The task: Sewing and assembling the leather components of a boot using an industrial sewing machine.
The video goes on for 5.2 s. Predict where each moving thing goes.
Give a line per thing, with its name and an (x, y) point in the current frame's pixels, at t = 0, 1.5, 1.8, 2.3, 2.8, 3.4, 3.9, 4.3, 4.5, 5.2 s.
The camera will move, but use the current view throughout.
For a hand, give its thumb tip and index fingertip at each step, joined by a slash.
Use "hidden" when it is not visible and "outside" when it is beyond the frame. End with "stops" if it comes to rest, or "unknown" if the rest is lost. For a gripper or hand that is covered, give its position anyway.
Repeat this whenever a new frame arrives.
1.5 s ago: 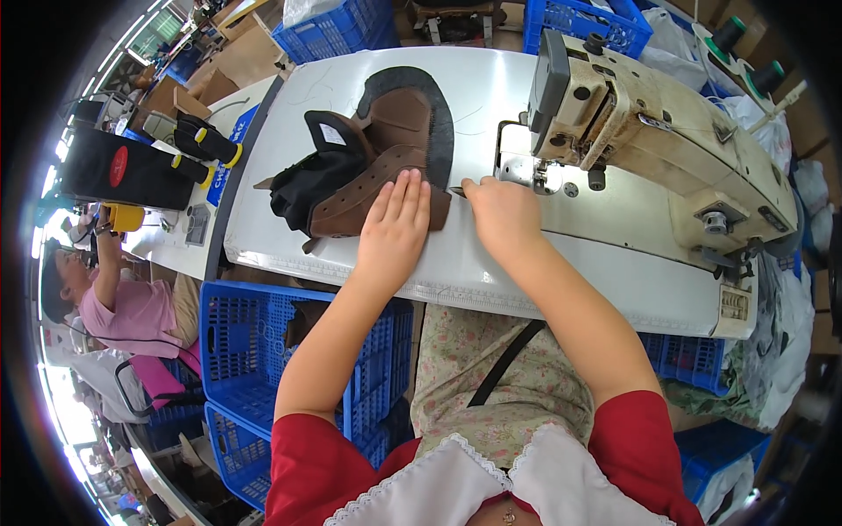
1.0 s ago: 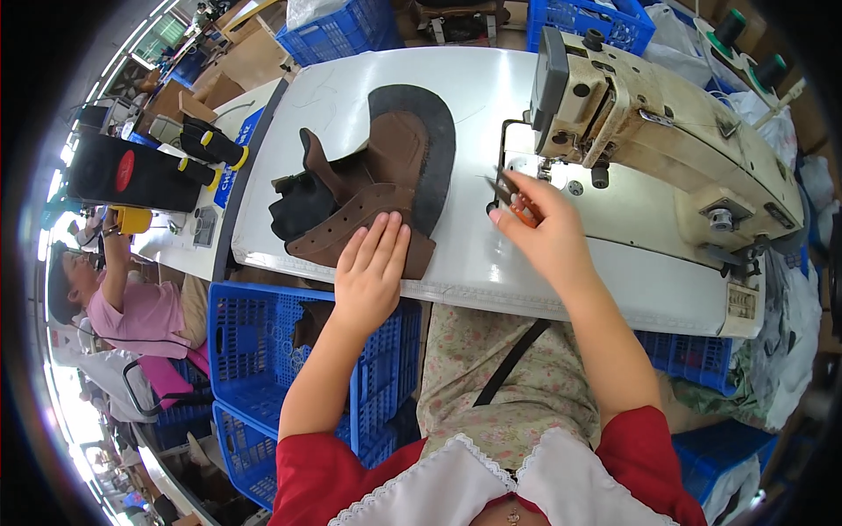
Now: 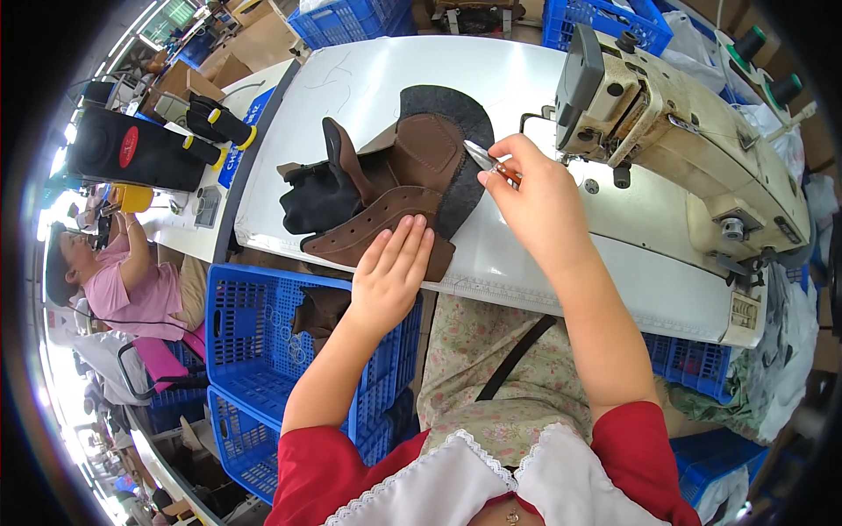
brown leather boot upper with black lining: (388, 181) (329, 200) (319, 196) (316, 203) (316, 207) (317, 206) (315, 192) (341, 190) (341, 233) (265, 354)
orange-handled thread snips: (488, 162) (417, 143) (475, 169) (402, 177) (386, 165) (392, 183) (438, 196) (497, 186) (508, 175) (506, 117)
left hand: (408, 263)/(425, 231) (329, 301)/(320, 276) (309, 301)/(299, 274) (313, 306)/(303, 280) (309, 312)/(298, 286) (307, 314)/(296, 288) (305, 311)/(282, 279) (312, 342)/(274, 302) (304, 388)/(271, 363) (398, 513)/(397, 509)
right hand: (486, 177)/(497, 159) (433, 149)/(427, 130) (479, 188)/(483, 163) (406, 198)/(410, 178) (393, 182)/(391, 154) (396, 198)/(392, 171) (433, 218)/(433, 187) (489, 204)/(494, 181) (499, 190)/(503, 169) (494, 131)/(497, 112)

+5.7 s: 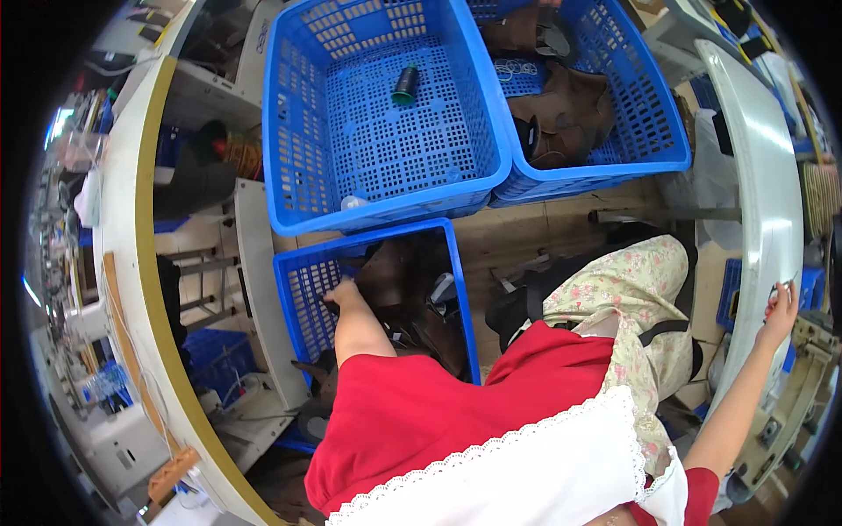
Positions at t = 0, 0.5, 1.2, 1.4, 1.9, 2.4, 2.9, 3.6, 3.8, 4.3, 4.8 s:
orange-handled thread snips: (787, 288) (778, 267) (678, 466) (665, 474) hidden hidden hidden hidden hidden hidden hidden
brown leather boot upper with black lining: (382, 274) (293, 300) (722, 227) (731, 350) (739, 370) (722, 372) (740, 373) (712, 367) (702, 372) (737, 336) (717, 307)
left hand: (358, 273)/(330, 276) (242, 300)/(235, 296) (754, 96)/(753, 77) (785, 283)/(791, 285) (777, 356)/(780, 359) (756, 338)/(742, 333) (771, 332)/(736, 331) (750, 372)/(747, 345) (728, 375)/(727, 362) (769, 331)/(765, 308) (751, 305)/(747, 272)
right hand: (781, 285)/(787, 279) (769, 263)/(776, 251) (676, 470)/(687, 467) (663, 481)/(672, 477) (761, 397)/(760, 383) (747, 420)/(758, 393) (764, 423)/(769, 407) (697, 363)/(691, 346) (705, 355)/(694, 339) (763, 409)/(752, 385) (733, 332)/(742, 326)

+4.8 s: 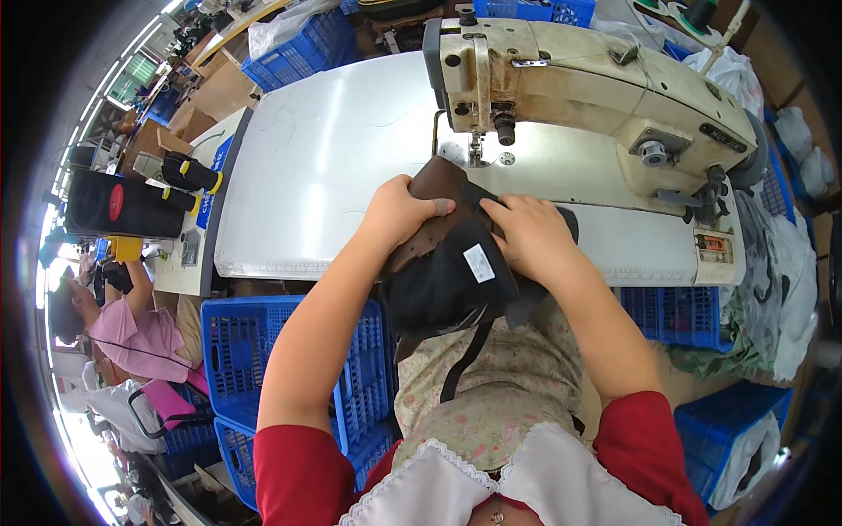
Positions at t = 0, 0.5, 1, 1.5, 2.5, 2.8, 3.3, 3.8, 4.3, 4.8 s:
left hand: (452, 209)/(421, 200) (452, 208)/(431, 179) (448, 207)/(440, 176) (453, 189)/(440, 173) (463, 184)/(441, 171) (455, 183)/(442, 172) (450, 174)/(440, 168) (451, 172)/(440, 163) (451, 171)/(437, 165) (459, 163)/(439, 157)
right hand: (488, 238)/(489, 204) (489, 226)/(496, 205) (481, 207)/(499, 204) (491, 193)/(508, 193) (501, 191)/(494, 191) (498, 193)/(493, 191) (496, 177)/(501, 177) (495, 181)/(494, 180) (493, 182)/(492, 180) (496, 170)/(493, 171)

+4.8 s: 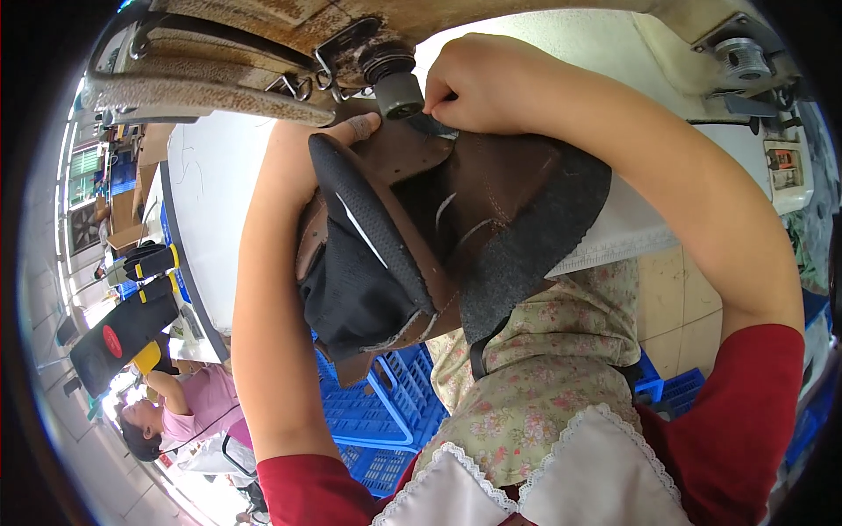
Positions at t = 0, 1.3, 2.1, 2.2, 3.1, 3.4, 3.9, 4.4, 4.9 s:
brown leather boot upper with black lining: (434, 230) (432, 223) (431, 227) (432, 225) (426, 223) (422, 227) (426, 217) (436, 211) (426, 207)
left hand: (382, 122)/(357, 119) (374, 117)/(361, 102) (372, 111)/(354, 109) (377, 111)/(357, 109) (368, 112)/(349, 109) (387, 147)/(368, 133) (373, 161)/(347, 121) (374, 156)/(346, 131) (366, 137)/(342, 114)

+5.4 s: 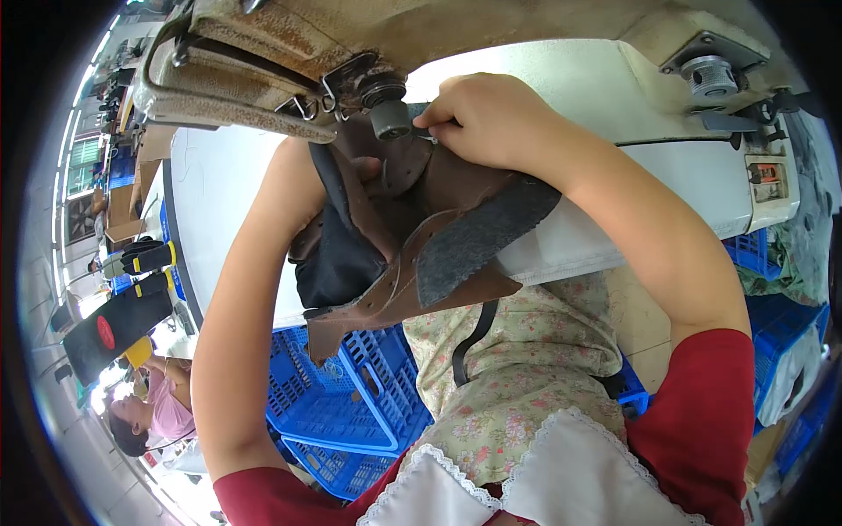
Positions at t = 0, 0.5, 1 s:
brown leather boot upper with black lining: (410, 224) (399, 219) (379, 210)
left hand: (371, 172)/(346, 143) (367, 149)/(358, 119) (361, 136)/(366, 117)
right hand: (441, 127)/(428, 126) (440, 123)/(424, 120) (431, 114)/(432, 104)

